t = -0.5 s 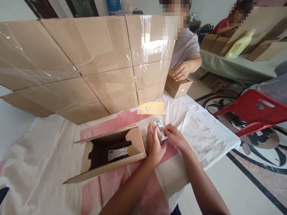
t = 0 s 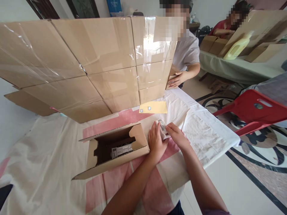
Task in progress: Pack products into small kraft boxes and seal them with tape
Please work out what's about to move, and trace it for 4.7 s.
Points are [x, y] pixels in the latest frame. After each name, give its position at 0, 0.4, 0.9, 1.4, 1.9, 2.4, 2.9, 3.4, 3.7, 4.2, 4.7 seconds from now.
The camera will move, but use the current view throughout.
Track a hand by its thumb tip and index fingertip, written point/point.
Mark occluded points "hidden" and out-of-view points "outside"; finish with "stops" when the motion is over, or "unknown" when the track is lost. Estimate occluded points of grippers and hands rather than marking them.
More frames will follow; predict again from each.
piece of clear tape: hidden hidden hidden hidden hidden hidden hidden [172, 135] [173, 140] [172, 143] [179, 154]
left hand: [166, 137]/[159, 123] [166, 138]/[161, 123] [165, 139]/[162, 123] [167, 138]/[160, 123] [167, 138]/[160, 123] [167, 137]/[160, 123] [166, 138]/[160, 123] [165, 139]/[160, 126] [168, 141]/[168, 133] [170, 144]/[171, 147] [183, 166]/[183, 172]
right hand: [165, 126]/[167, 131] [165, 127]/[168, 132] [165, 127]/[168, 133] [168, 131]/[170, 135] [170, 132]/[171, 138] [170, 134]/[170, 140] [170, 137]/[170, 142] [174, 133]/[174, 138] [178, 139]/[176, 144] [175, 143]/[173, 147] [174, 142]/[171, 144]

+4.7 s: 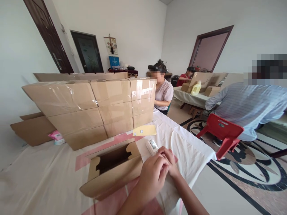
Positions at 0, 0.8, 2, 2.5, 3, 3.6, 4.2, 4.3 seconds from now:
small kraft box: [114, 168] [116, 168] [118, 167] [119, 167] [119, 166] stops
piece of clear tape: [165, 160] [96, 169] [104, 158] [119, 156] [119, 155] [119, 157] stops
left hand: [166, 164]/[167, 170] [99, 169]/[93, 171] [106, 158]/[101, 162] [120, 155]/[117, 155] [121, 156]/[118, 156] [119, 156]/[120, 160] stops
right hand: [162, 153]/[160, 157] [137, 156]/[135, 152] [136, 154]/[127, 150] stops

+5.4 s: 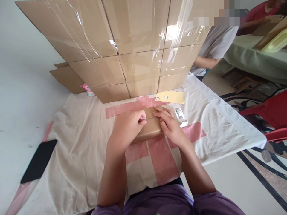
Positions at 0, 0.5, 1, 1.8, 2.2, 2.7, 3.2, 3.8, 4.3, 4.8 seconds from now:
small white label sticker: [166, 97] [166, 97] [166, 97] [166, 97] [166, 97] [166, 97] [166, 97] [167, 94] [165, 112] [165, 122]
left hand: [142, 120]/[144, 123] [142, 119]/[142, 123] [142, 116]/[142, 121] [141, 112]/[140, 116] [141, 106]/[138, 111] [137, 104]/[137, 107] [143, 110]/[142, 114] [144, 110]/[142, 114] [143, 110]/[138, 117] [143, 112]/[140, 114]
right hand: [162, 120]/[152, 115] [162, 120]/[152, 115] [162, 120]/[152, 115] [162, 120]/[152, 115] [161, 119]/[152, 115] [160, 118]/[151, 114] [172, 100]/[169, 99] [167, 93]/[169, 94] [172, 110]/[172, 111] [166, 121]/[169, 120]

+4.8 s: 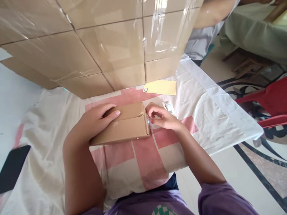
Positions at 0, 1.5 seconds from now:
small kraft box: [121, 123] [118, 129]
small white label sticker: [148, 121] [144, 132]
left hand: [119, 110]/[118, 113] [112, 114]/[115, 113]
right hand: [149, 120]/[152, 118] [142, 131]/[134, 112]

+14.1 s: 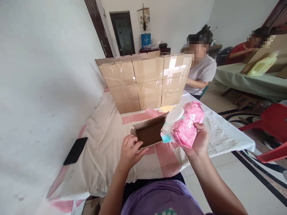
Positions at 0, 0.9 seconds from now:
small kraft box: [150, 132] [146, 116]
pink wet wipes pack: [184, 124] [176, 125]
left hand: [146, 146]/[143, 144] [172, 150]/[158, 104]
right hand: [192, 124]/[189, 115] [180, 134]/[168, 116]

